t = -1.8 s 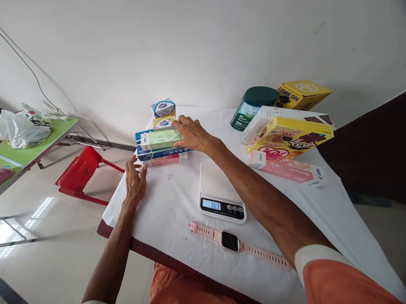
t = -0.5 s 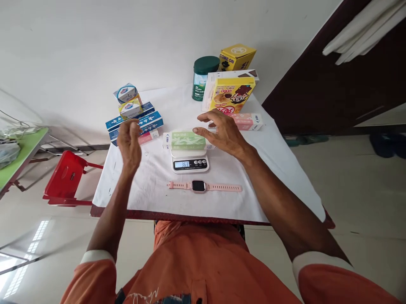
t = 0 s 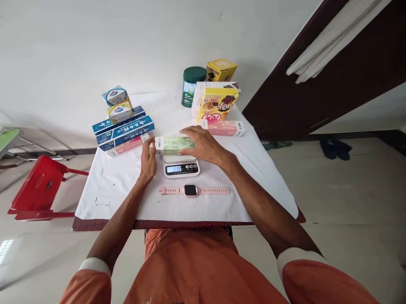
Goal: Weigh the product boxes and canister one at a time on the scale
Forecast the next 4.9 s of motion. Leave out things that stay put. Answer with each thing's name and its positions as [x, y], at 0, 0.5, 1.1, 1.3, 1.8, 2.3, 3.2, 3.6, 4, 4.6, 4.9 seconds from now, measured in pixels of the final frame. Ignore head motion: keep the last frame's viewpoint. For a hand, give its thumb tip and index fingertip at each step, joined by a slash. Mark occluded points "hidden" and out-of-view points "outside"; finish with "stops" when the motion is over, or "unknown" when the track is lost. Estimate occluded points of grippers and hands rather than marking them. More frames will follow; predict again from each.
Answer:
light green toothpaste box: [180, 144] [186, 134] [208, 123] [214, 122] stops
long blue toothpaste box: [126, 133] [126, 133] [126, 133] [126, 133] [124, 137] [152, 125] [184, 144] [184, 144] [185, 144] [226, 111] [223, 113]
left hand: [151, 143]/[156, 139] [145, 140]/[150, 140] [148, 142]/[153, 142] [150, 142]/[154, 142] [152, 141]/[155, 142] [149, 139]/[154, 142] stops
right hand: [180, 151]/[176, 134] [184, 141]/[181, 133] [200, 123]/[196, 119] [160, 128]/[154, 121] [136, 139]/[130, 129] [161, 132]/[157, 119] [219, 129]/[219, 140] [209, 128]/[209, 134] [178, 150]/[176, 140] [211, 115]/[209, 103] [204, 113]/[204, 102]

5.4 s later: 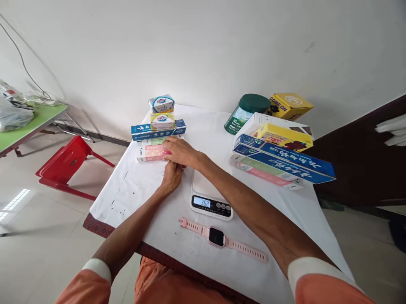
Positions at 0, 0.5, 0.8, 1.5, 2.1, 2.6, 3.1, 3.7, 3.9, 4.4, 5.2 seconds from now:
pink toothpaste box: [158, 153] [158, 153] [164, 133] [217, 174] [220, 176] [246, 177] [276, 184] [278, 188] stops
yellow and white soap box: [162, 121] [162, 121] [162, 121] [162, 121] [162, 121] [162, 121] [162, 121] [162, 121] [164, 120] [170, 123] [216, 173]
right hand: [167, 157]/[164, 151] [163, 157]/[157, 147] [175, 142]/[170, 127] [216, 184]/[218, 171] [224, 174]/[228, 164] [233, 179]/[236, 165] [262, 184]/[261, 174] [173, 137]/[172, 120] [166, 136]/[169, 114] [173, 134]/[173, 117] [214, 184]/[218, 166]

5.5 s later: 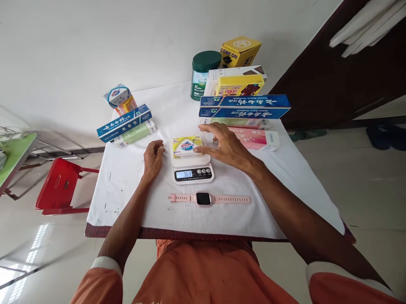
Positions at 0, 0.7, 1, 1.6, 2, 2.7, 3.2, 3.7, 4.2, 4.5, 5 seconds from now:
yellow and white soap box: [187, 147] [187, 144] [232, 99] [242, 94] stops
long blue toothpaste box: [124, 124] [124, 124] [124, 124] [124, 124] [124, 124] [123, 126] [169, 125] [189, 144] [191, 146] [193, 145] [242, 123]
right hand: [193, 149]/[195, 130] [189, 152]/[183, 137] [223, 112]/[224, 90] [239, 101]/[234, 94] [220, 102]/[216, 94] [125, 129]/[119, 122] [165, 135]/[167, 124] [184, 151]/[186, 132] [193, 139]/[191, 123] [186, 151]/[183, 139] [227, 130]/[222, 114]

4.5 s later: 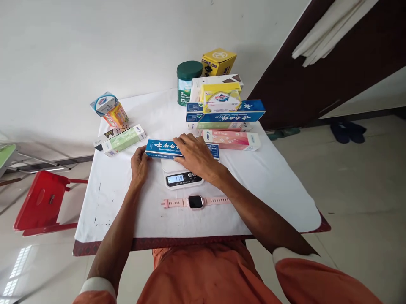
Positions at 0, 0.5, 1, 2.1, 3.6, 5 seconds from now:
long blue toothpaste box: [182, 150] [225, 128] [234, 135] [239, 133] stops
light green toothpaste box: [124, 140] [124, 140] [124, 140] [123, 141] [177, 151] [252, 157]
right hand: [176, 157]/[172, 145] [212, 134]/[207, 120] [222, 138]/[218, 124] [136, 143]/[129, 129] [183, 159]/[179, 144] [243, 162]/[242, 144]

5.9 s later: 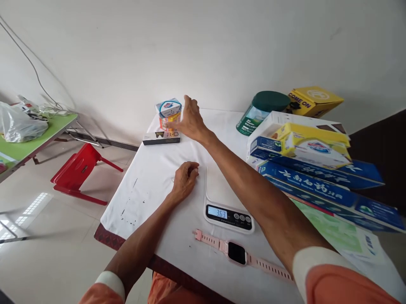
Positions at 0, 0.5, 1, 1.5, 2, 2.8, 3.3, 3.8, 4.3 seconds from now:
blue and white soap box: [169, 108] [170, 106] [228, 164] [228, 180] [230, 180] [253, 180] [322, 181] [327, 183] [327, 183]
right hand: [164, 127]/[177, 100] [163, 115]/[176, 100] [214, 172]/[237, 150] [215, 184]/[239, 167] [229, 186]/[227, 162] [257, 189]/[249, 169] [314, 189]/[313, 169] [190, 153]/[185, 145] [160, 139]/[160, 141]

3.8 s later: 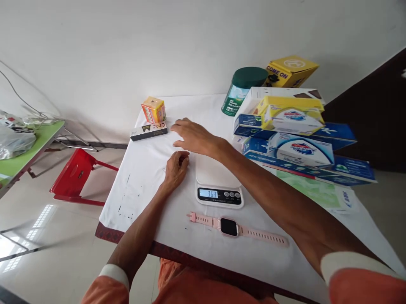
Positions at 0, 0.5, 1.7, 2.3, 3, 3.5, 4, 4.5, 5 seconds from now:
slim silver R&O box: [149, 131] [148, 132] [216, 166] [223, 170] [264, 170] [322, 184] [305, 181] stops
orange and yellow soap pack: [154, 111] [154, 111] [154, 111] [154, 111] [154, 111] [154, 111] [154, 111] [159, 113] [221, 132]
right hand: [176, 142]/[170, 135] [147, 133]/[147, 135] [216, 170]/[213, 162] [235, 148]/[233, 138] [257, 178]/[254, 162] [301, 178]/[287, 160] [158, 127]/[161, 104] [158, 117]/[163, 105] [220, 143]/[224, 120]

